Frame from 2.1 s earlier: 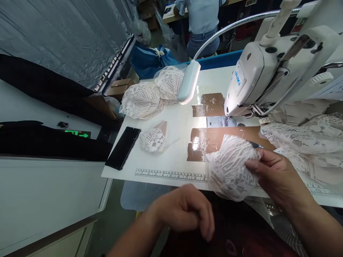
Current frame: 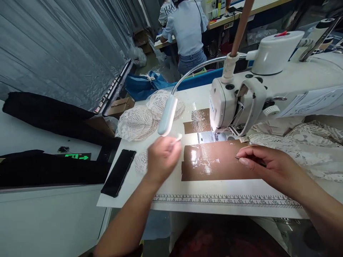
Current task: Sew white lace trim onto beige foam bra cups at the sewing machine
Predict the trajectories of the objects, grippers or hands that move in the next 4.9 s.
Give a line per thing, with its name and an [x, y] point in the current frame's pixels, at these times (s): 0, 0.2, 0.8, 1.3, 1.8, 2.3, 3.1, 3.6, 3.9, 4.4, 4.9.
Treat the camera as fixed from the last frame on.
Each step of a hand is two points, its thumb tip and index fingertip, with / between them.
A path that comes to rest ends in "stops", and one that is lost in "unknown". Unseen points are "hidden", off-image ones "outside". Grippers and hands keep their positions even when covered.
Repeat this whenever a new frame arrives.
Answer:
beige foam bra cup with white lace: [198, 152] [196, 145] [203, 152] [201, 144] [201, 143] [184, 152] [179, 158] [145, 154] stops
beige foam bra cup with white lace: [141, 162] [141, 162] [141, 162] [141, 162] [141, 162] [141, 162] [220, 178] [210, 182] [206, 183] [244, 197] [229, 188]
left hand: [179, 142]/[178, 149] [213, 151]/[214, 155] [214, 149]/[218, 145] [213, 144]/[216, 144] [210, 143]/[213, 136] [172, 147]/[170, 137] [188, 167]/[191, 159] [201, 212]/[201, 176] [181, 182]/[191, 175] [214, 235]/[212, 169] [218, 199]/[208, 170]
right hand: [241, 161]/[238, 160] [234, 151]/[227, 153] [231, 151]/[218, 147] [230, 147]/[217, 142] [231, 150]/[219, 142] [225, 151]/[220, 145] [217, 190]/[212, 183] unknown

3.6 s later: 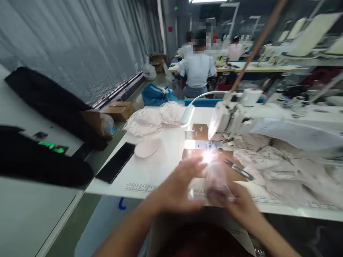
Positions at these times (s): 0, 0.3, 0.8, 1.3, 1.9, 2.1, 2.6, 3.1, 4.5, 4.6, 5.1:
beige foam bra cup with white lace: [201, 181] [196, 183] [227, 197] [215, 190] [210, 189] [207, 186] [209, 190] [209, 192] [209, 196] [209, 195] [193, 182]
left hand: [196, 191]/[199, 164] [182, 169]/[190, 165] [208, 192]/[207, 162] [209, 182]/[204, 161] [200, 165]/[200, 169] [199, 165]/[199, 170] [202, 166]/[202, 172] [195, 164]/[189, 172] [208, 170]/[207, 175] [208, 170]/[207, 174] [187, 149]/[184, 155]

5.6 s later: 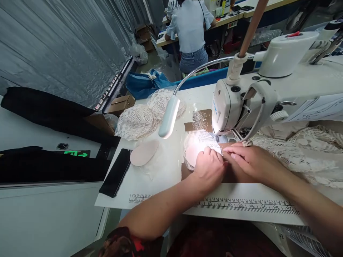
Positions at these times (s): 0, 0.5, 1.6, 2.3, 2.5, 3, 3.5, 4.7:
beige foam bra cup with white lace: [200, 149] [199, 147] [198, 140] [205, 175] [206, 172] [214, 173] [206, 162] [201, 157]
left hand: [223, 160]/[219, 162] [218, 153]/[218, 151] [203, 154]/[212, 149] [213, 155]/[201, 152] [198, 141]/[196, 142] [215, 159]/[217, 148] [208, 152]/[218, 143] [213, 165]/[221, 162]
right hand: [232, 155]/[222, 154] [233, 156]/[219, 152] [232, 153]/[220, 149] [228, 160]/[220, 161] [228, 160]/[219, 161] [230, 156]/[221, 151] [230, 152]/[221, 148] [244, 171]/[225, 167]

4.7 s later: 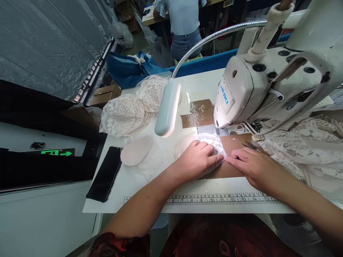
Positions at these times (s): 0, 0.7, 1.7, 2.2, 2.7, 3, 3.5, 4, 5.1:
beige foam bra cup with white lace: [201, 152] [199, 153] [195, 133] [195, 134] [207, 157] [206, 156] [204, 151] [202, 142] [198, 136]
left hand: [215, 161]/[223, 157] [215, 160]/[222, 151] [210, 140]/[217, 137] [205, 138]/[214, 132] [217, 149]/[212, 147] [210, 152]/[217, 142] [211, 150]/[219, 139] [215, 146]/[218, 141] [214, 151]/[218, 145]
right hand: [247, 164]/[226, 161] [244, 162]/[224, 158] [233, 145]/[218, 138] [235, 146]/[219, 138] [236, 147]/[219, 140] [235, 148]/[219, 141] [233, 146]/[218, 139] stops

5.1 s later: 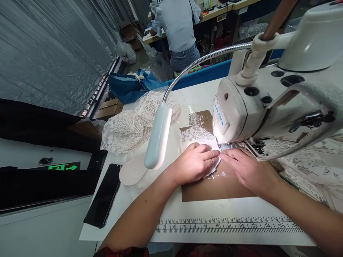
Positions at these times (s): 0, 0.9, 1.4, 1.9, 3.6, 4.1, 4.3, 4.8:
beige foam bra cup with white lace: [134, 170] [134, 170] [134, 170] [134, 170] [131, 172] [160, 188] [216, 244] [219, 184]
beige foam bra cup with white lace: [199, 150] [200, 149] [199, 148] [200, 148] [183, 140] stops
left hand: [216, 167]/[221, 160] [217, 163]/[212, 161] [217, 161]/[216, 160] [215, 166]/[219, 161] [174, 147]/[163, 138] [146, 195]/[147, 195] [202, 224]/[207, 194] [209, 156]/[211, 152]

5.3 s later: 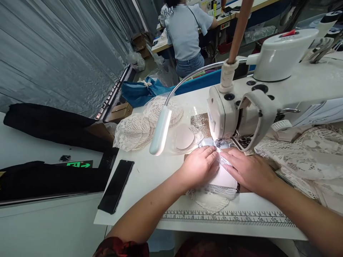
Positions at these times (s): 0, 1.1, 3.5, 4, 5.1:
beige foam bra cup with white lace: [215, 177] [206, 169] [201, 151] stops
left hand: [219, 164]/[219, 153] [218, 172]/[218, 159] [213, 170]/[215, 157] [207, 154]/[202, 161] [215, 162]/[218, 152]
right hand: [227, 162]/[221, 154] [232, 160]/[220, 155] [230, 159]/[218, 152] [232, 165]/[216, 161] [233, 160]/[219, 154]

